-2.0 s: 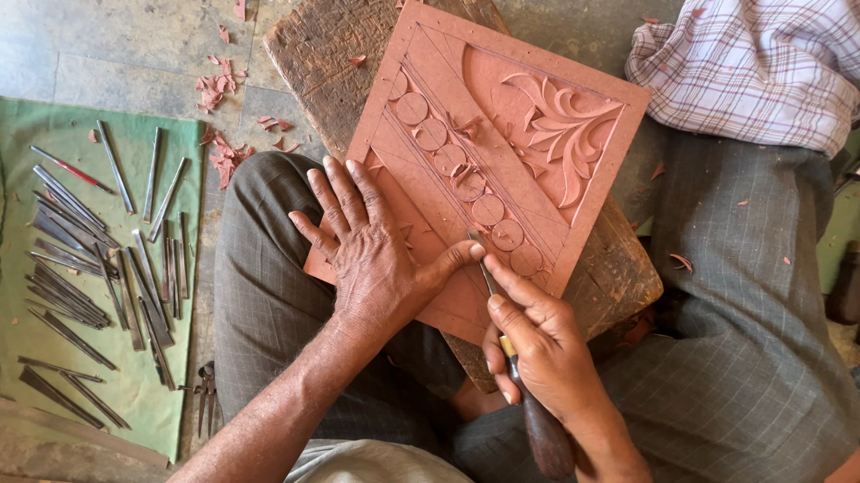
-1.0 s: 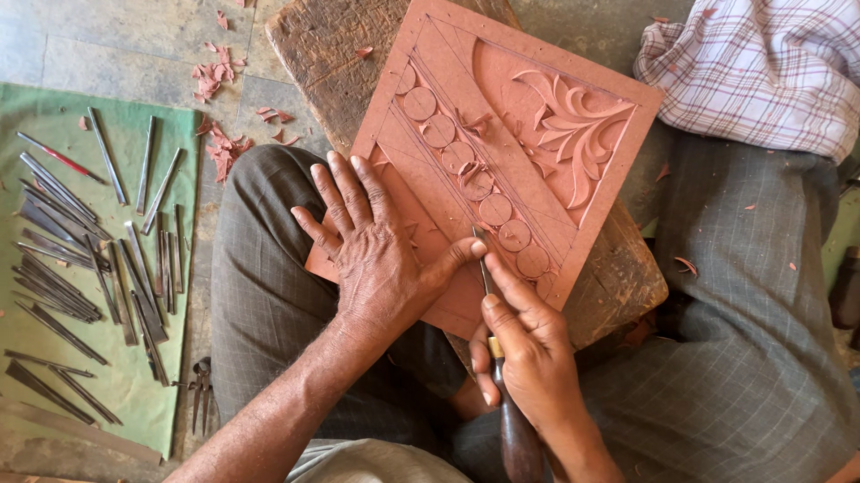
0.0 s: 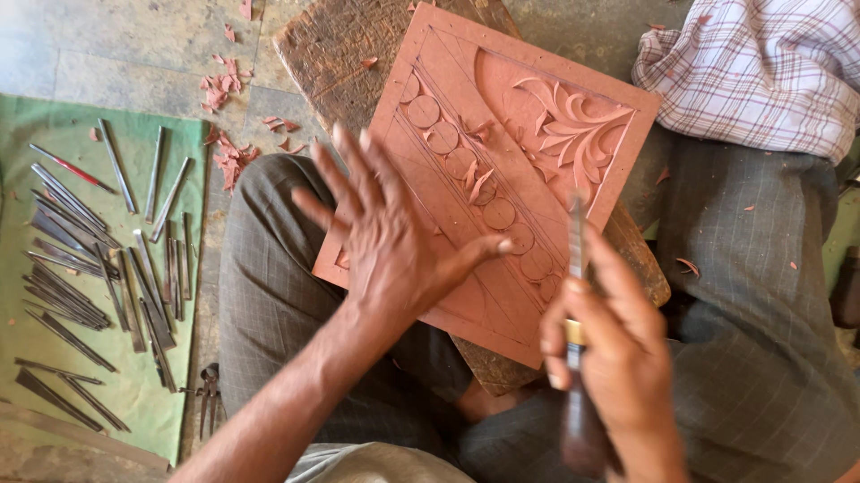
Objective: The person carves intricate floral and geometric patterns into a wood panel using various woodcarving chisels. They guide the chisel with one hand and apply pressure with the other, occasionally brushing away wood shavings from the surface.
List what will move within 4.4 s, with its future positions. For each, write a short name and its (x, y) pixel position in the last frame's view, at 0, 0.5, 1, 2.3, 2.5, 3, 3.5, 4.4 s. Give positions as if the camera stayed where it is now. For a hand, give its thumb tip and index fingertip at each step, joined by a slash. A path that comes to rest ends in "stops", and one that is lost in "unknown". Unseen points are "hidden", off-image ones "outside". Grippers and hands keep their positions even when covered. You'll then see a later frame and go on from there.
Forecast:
wood-handled carving chisel with brass ferrule: (575, 334) (580, 348) (550, 346) (516, 325) (511, 320) (499, 304) (492, 288) (504, 309)
left hand: (490, 235)/(352, 140) (433, 245)/(309, 171) (481, 266)/(342, 172) (480, 251)/(334, 165) (477, 248)/(333, 164) (469, 236)/(333, 162) (451, 220)/(333, 165) (466, 232)/(328, 137)
right hand: (570, 284)/(565, 219) (590, 320)/(578, 277) (546, 386)/(562, 326) (526, 357)/(522, 310) (519, 352)/(518, 306) (505, 331)/(506, 288) (494, 309)/(494, 266) (517, 339)/(514, 295)

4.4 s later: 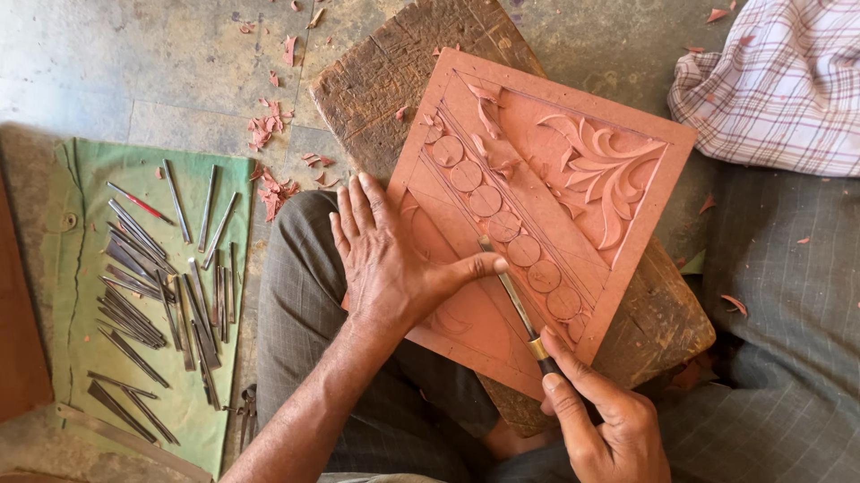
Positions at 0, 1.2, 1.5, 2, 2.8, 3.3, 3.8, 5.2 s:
wood-handled carving chisel with brass ferrule: (539, 349) (515, 326) (502, 303) (573, 328) (531, 321) (526, 316) (524, 312) (522, 296)
left hand: (496, 268)/(362, 178) (485, 251)/(360, 178) (477, 238)/(362, 180) (469, 211)/(338, 126) (491, 246)/(355, 155) (488, 242)/(353, 153) (485, 241)/(353, 155) (484, 228)/(354, 155)
right hand: (553, 383)/(550, 335) (522, 354)/(524, 308) (507, 325)/(510, 281) (573, 365)/(579, 316) (544, 355)/(540, 309) (539, 351)/(538, 306) (535, 345)/(532, 296) (532, 327)/(530, 278)

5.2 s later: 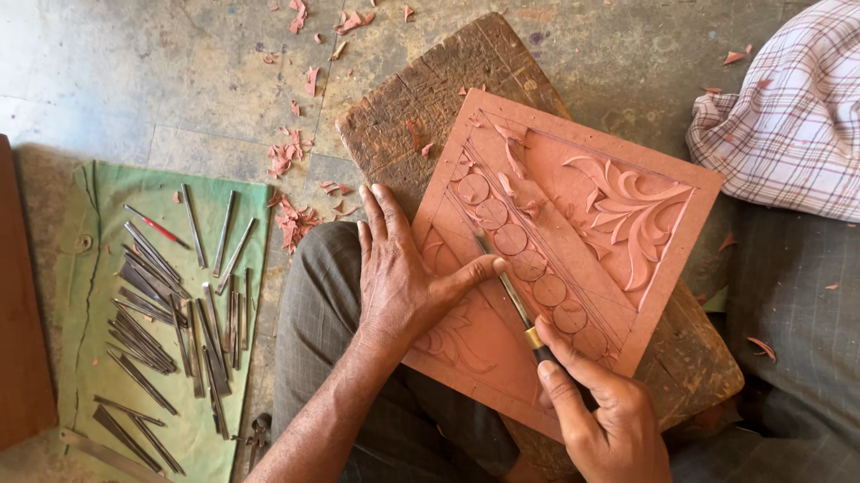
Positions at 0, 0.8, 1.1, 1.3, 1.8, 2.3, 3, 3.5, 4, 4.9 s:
wood-handled carving chisel with brass ferrule: (535, 338) (516, 322) (495, 302) (524, 328) (520, 315) (506, 305) (650, 435) outside outside outside
left hand: (499, 269)/(373, 191) (482, 251)/(369, 190) (466, 236)/(369, 189) (485, 260)/(369, 191) (485, 252)/(370, 189) (477, 244)/(372, 190) (441, 164)/(326, 122) (590, 399)/(452, 264) (607, 424)/(477, 282) (630, 439)/(502, 279)
right hand: (544, 370)/(543, 320) (523, 350)/(523, 300) (508, 338)/(509, 286) (535, 358)/(532, 305) (526, 340)/(528, 293) (511, 333)/(513, 288) outside/(667, 419) outside outside outside/(633, 447)

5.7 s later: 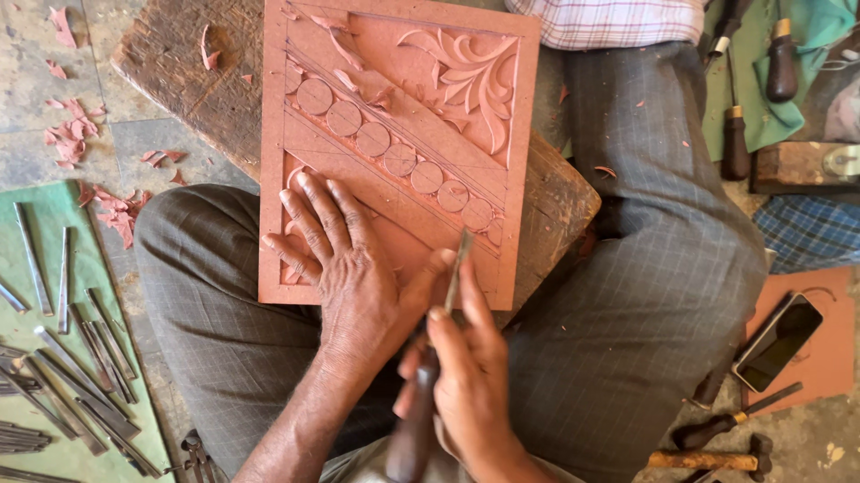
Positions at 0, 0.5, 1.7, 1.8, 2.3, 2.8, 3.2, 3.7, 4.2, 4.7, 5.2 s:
wood-handled carving chisel with brass ferrule: (433, 352) (523, 354) (473, 349) (477, 354) (486, 352) (489, 354) (504, 343) (524, 339) (505, 356) (469, 346) (488, 350)
left hand: (449, 255)/(323, 184) (450, 226)/(317, 133) (472, 264)/(314, 180) (474, 268)/(313, 182) (474, 261)/(314, 181) (476, 266)/(315, 178) (478, 263)/(315, 177) (466, 219)/(305, 145) (479, 270)/(311, 187) (469, 258)/(314, 184) (472, 264)/(312, 186)
right hand: (442, 317)/(462, 256) (522, 337)/(545, 267) (462, 340)/(481, 266) (470, 342)/(480, 268) (479, 326)/(476, 263) (485, 331)/(480, 270) (496, 318)/(482, 262) (517, 326)/(525, 254) (497, 331)/(482, 273) (465, 330)/(473, 262) (481, 325)/(472, 264)

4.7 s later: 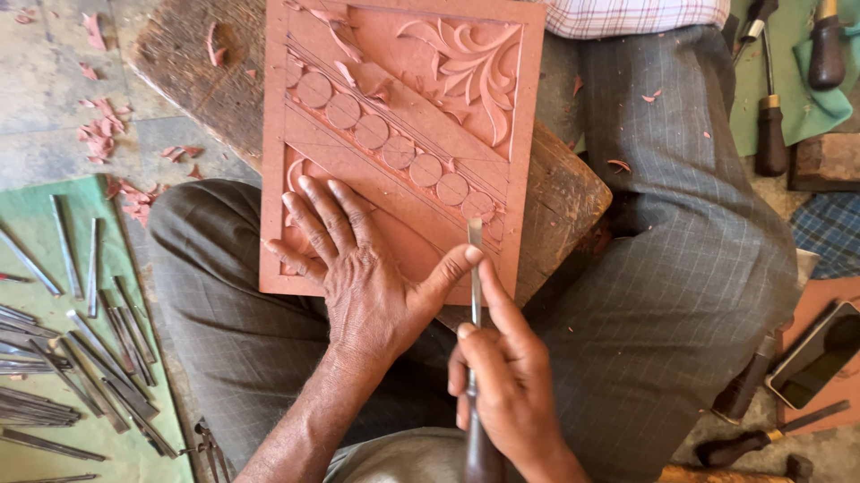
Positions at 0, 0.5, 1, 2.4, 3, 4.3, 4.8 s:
wood-handled carving chisel with brass ferrule: (476, 350) (496, 355) (472, 352) (479, 356) (462, 350) (498, 360) (494, 348)
right hand: (472, 334)/(482, 263) (489, 328)/(481, 265) (466, 327)/(477, 258) (472, 327)/(484, 260) (455, 320)/(475, 247) (490, 333)/(488, 266) (485, 318)/(482, 252)

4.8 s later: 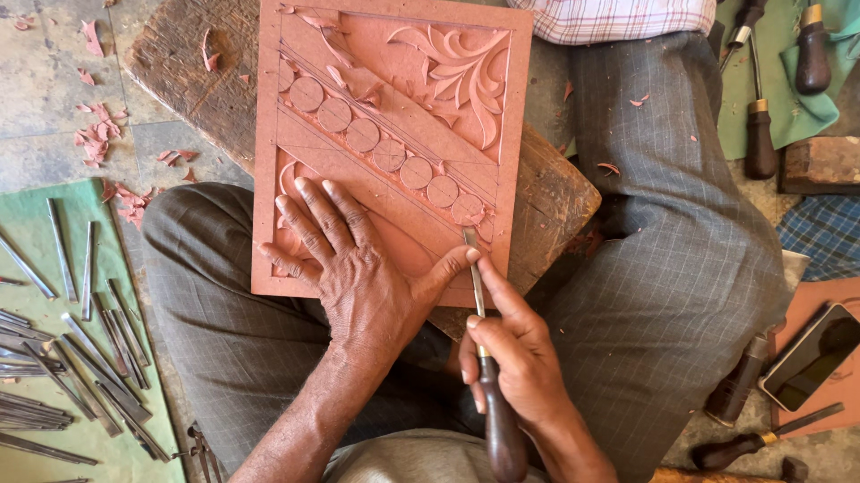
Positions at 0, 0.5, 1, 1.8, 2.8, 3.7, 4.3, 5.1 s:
wood-handled carving chisel with brass ferrule: (485, 352) (520, 354) (486, 351) (482, 337) (473, 342) (438, 328) (467, 325) (500, 332)
left hand: (471, 260)/(322, 190) (418, 178)/(270, 101) (454, 266)/(287, 181) (446, 252)/(290, 179) (440, 238)/(295, 174) (431, 231)/(294, 174) (436, 234)/(293, 170) (404, 164)/(254, 78)
right hand: (476, 322)/(475, 256) (515, 337)/(524, 265) (478, 314)/(457, 265) (470, 299)/(449, 252) (464, 300)/(454, 248) (435, 275)/(437, 228) (449, 272)/(436, 228) (493, 279)/(498, 216)

